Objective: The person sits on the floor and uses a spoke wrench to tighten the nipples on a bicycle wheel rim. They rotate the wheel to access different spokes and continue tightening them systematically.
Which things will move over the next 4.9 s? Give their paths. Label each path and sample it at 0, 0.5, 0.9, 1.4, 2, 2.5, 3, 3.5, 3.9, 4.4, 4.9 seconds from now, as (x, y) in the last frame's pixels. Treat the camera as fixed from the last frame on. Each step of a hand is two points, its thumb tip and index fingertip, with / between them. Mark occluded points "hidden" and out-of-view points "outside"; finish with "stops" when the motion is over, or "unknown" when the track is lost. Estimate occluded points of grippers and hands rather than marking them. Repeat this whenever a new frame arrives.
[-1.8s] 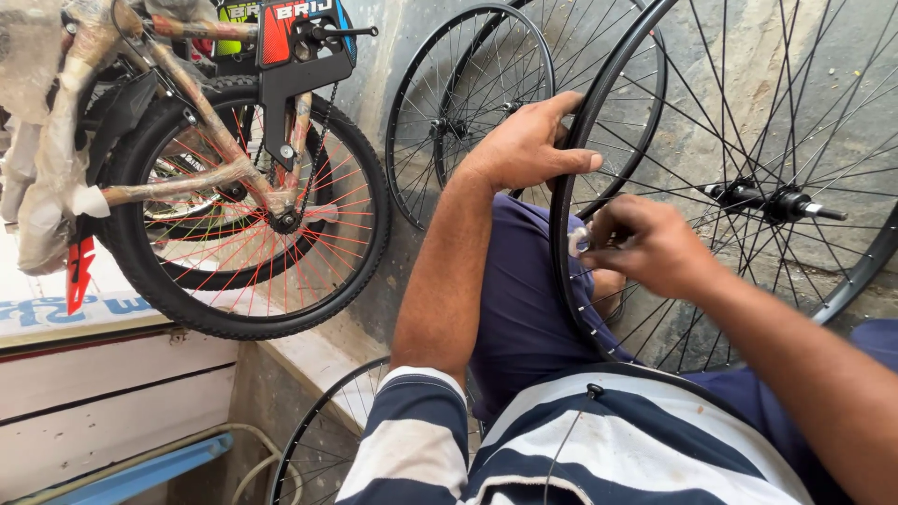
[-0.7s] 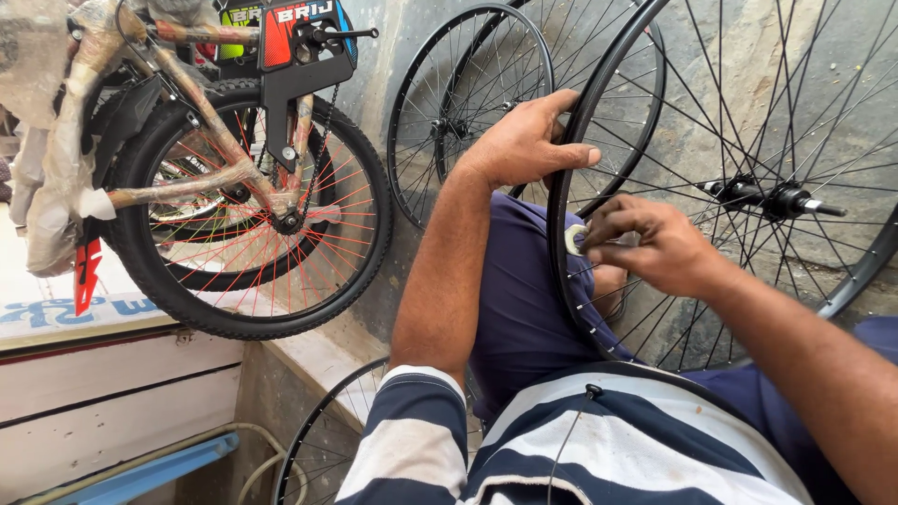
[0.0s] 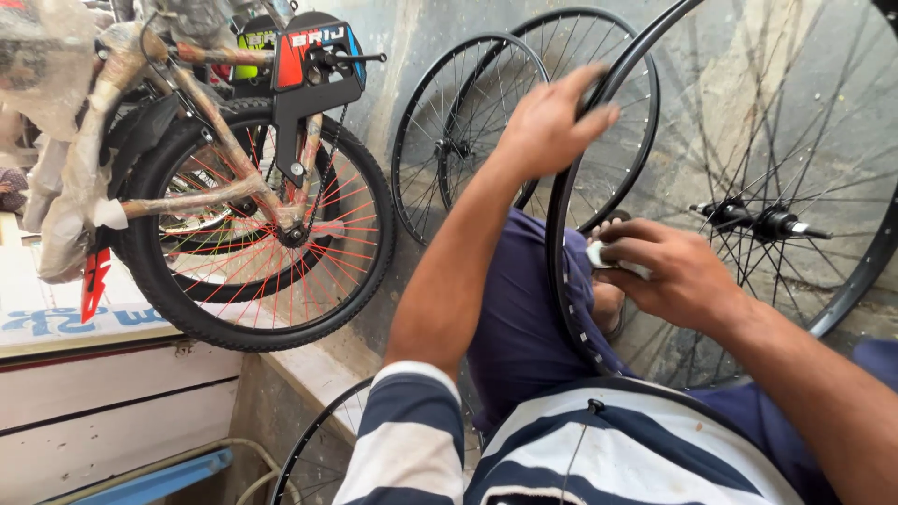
round silver spoke wrench: (598, 254) (578, 267) (578, 270) (580, 272) (580, 271) (583, 277) (577, 272) (602, 255) (576, 265) (584, 271) (586, 273)
left hand: (628, 105)/(610, 49) (584, 194)/(566, 151) (585, 195)/(566, 156) (584, 196)/(569, 166) (587, 196)/(570, 158) (593, 195)/(574, 158) (624, 91)/(608, 62) (593, 170)/(582, 109) (585, 179)/(582, 148) (589, 182)/(586, 137) (589, 181)/(584, 137)
right hand: (602, 275)/(601, 257) (585, 268)/(580, 257) (578, 293)/(572, 263) (579, 291)/(586, 267) (574, 298)/(566, 273) (588, 288)/(586, 258) (600, 294)/(573, 255) (611, 281)/(604, 262) (581, 267)/(575, 259) (580, 286)/(582, 264) (588, 293)/(587, 249)

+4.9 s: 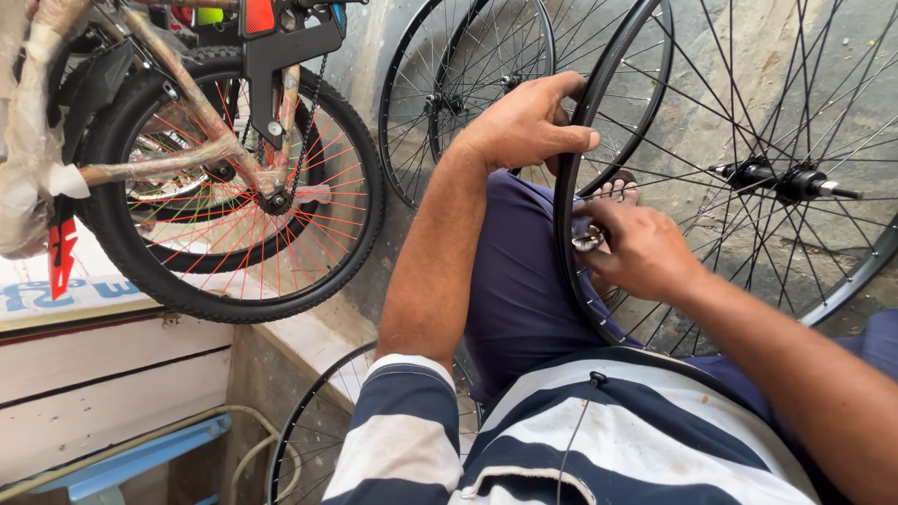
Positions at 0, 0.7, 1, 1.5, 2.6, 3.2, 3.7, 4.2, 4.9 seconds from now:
left hand: (595, 139)/(590, 89) (594, 139)/(588, 88) (609, 126)/(590, 99) (656, 22)/outside (590, 154)/(581, 106) (596, 152)/(588, 103) (596, 153)/(585, 101) (637, 60)/(612, 39) (591, 150)/(586, 100)
right hand: (589, 259)/(588, 213) (582, 251)/(574, 224) (584, 260)/(575, 210) (579, 243)/(575, 226) (579, 257)/(579, 236) (572, 254)/(567, 230) (591, 256)/(589, 224) (587, 264)/(572, 215) (584, 233)/(583, 216)

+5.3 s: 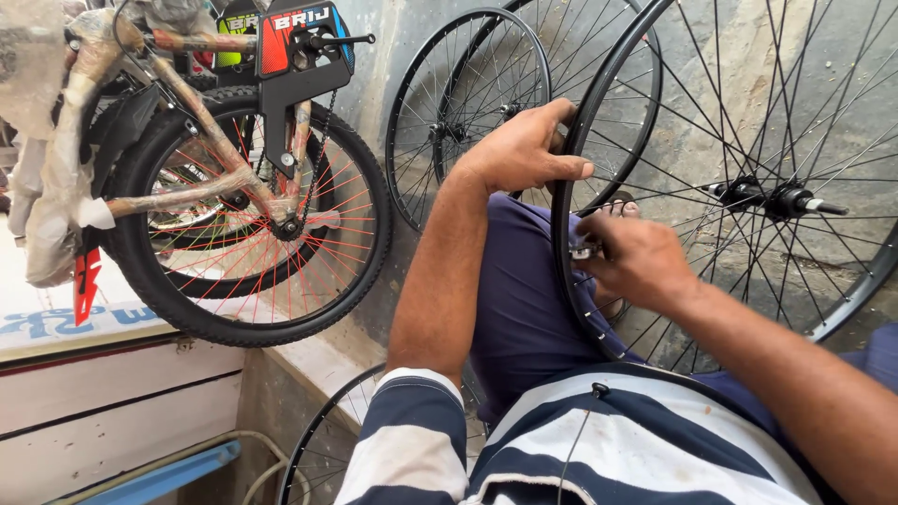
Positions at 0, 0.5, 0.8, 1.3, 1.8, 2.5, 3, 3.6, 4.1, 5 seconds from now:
round silver spoke wrench: (582, 252) (583, 249) (583, 249) (586, 250) (585, 249) (582, 248) (589, 258) (590, 262) (592, 264) (614, 240)
left hand: (591, 171)/(581, 126) (592, 168)/(583, 122) (593, 170)/(583, 125) (595, 170)/(582, 121) (593, 170)/(583, 120) (652, 57)/(627, 12) (598, 172)/(576, 149) (617, 126)/(595, 117) (615, 128)/(595, 119) (623, 140)/(599, 100)
right hand: (586, 265)/(584, 231) (570, 266)/(570, 236) (578, 270)/(578, 228) (577, 266)/(587, 246) (585, 268)/(578, 223) (591, 257)/(583, 240) (592, 276)/(589, 255) (582, 279)/(572, 250) (585, 280)/(587, 252) (623, 259)/(616, 238)

